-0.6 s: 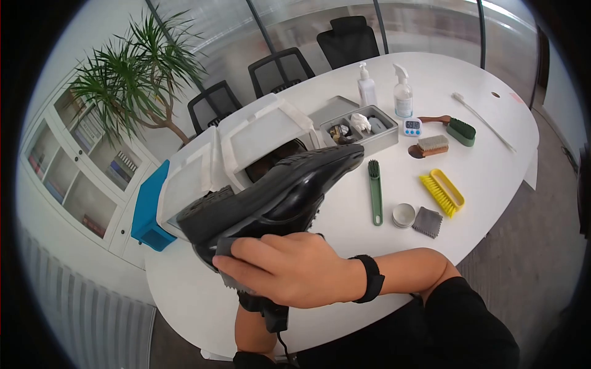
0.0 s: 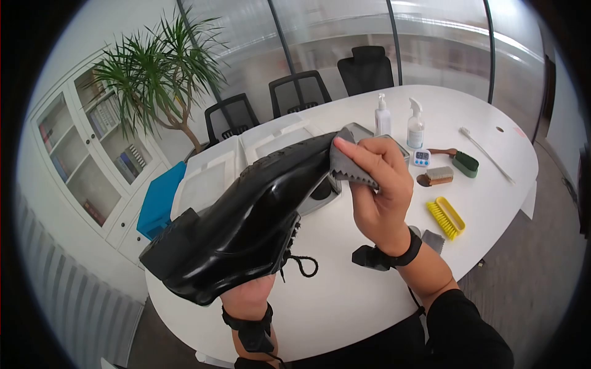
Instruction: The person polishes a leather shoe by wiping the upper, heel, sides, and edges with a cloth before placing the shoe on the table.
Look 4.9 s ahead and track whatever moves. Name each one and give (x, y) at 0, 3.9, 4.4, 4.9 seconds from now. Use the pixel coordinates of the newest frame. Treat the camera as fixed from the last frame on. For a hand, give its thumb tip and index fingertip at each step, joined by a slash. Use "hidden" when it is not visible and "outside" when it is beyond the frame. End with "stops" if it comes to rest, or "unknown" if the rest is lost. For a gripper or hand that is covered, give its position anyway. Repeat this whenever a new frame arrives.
gray polishing cloth: (347, 161) (292, 292) (371, 187) (296, 248)
right hand: (358, 180)/(338, 142) (317, 282)/(279, 277) (368, 192)/(357, 164) (315, 243)/(284, 230)

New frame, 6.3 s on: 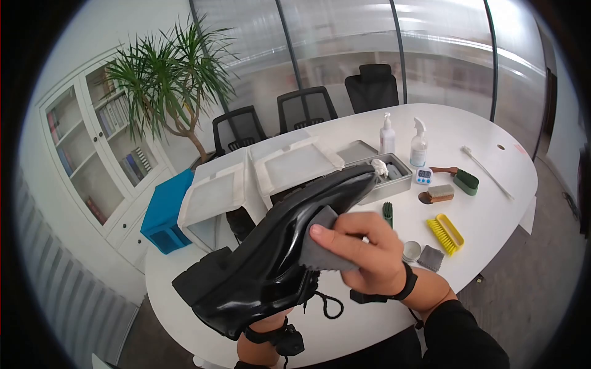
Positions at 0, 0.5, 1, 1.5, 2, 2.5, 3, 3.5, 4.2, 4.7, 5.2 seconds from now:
black leather shoe: hidden hidden hidden hidden hidden hidden hidden hidden hidden (259, 260) (265, 246)
gray polishing cloth: (320, 245) (324, 240) (334, 226) (321, 254) (315, 256) (318, 266) (317, 274) (321, 263) (315, 259) (310, 253) (310, 239)
right hand: (347, 245)/(315, 223) (345, 242)/(314, 224) (352, 232)/(324, 206) (337, 257)/(307, 239) (332, 262)/(300, 245) (339, 267)/(306, 255) (335, 269)/(301, 261) (335, 258)/(307, 246) (333, 261)/(304, 242) (325, 255)/(297, 238) (337, 249)/(307, 228)

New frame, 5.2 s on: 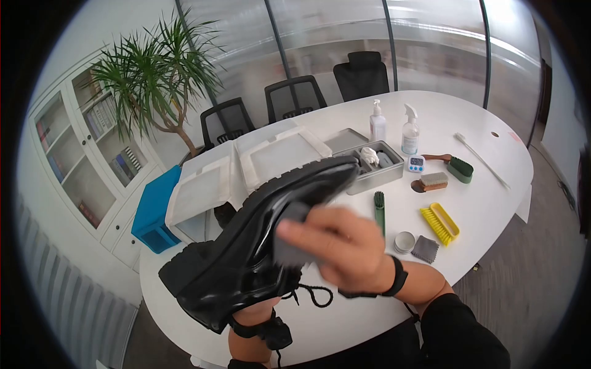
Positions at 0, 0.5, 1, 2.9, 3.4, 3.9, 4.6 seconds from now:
black leather shoe: (248, 244) (246, 241) (241, 237) (228, 240) (221, 241) (230, 231) (312, 307)
gray polishing cloth: (291, 238) (332, 194) (323, 208) (310, 222) (287, 252) (292, 264) (328, 245)
left hand: (234, 263)/(256, 229) (234, 272)/(253, 233) (193, 275)/(220, 237) outside/(243, 352) (246, 368)/(270, 345) (294, 346)/(316, 321) (320, 318)/(327, 296)
right hand: (321, 246)/(285, 227) (347, 211)/(322, 181) (340, 218)/(314, 194) (336, 227)/(300, 205) (311, 254)/(282, 236) (314, 269)/(287, 251) (340, 250)/(325, 241)

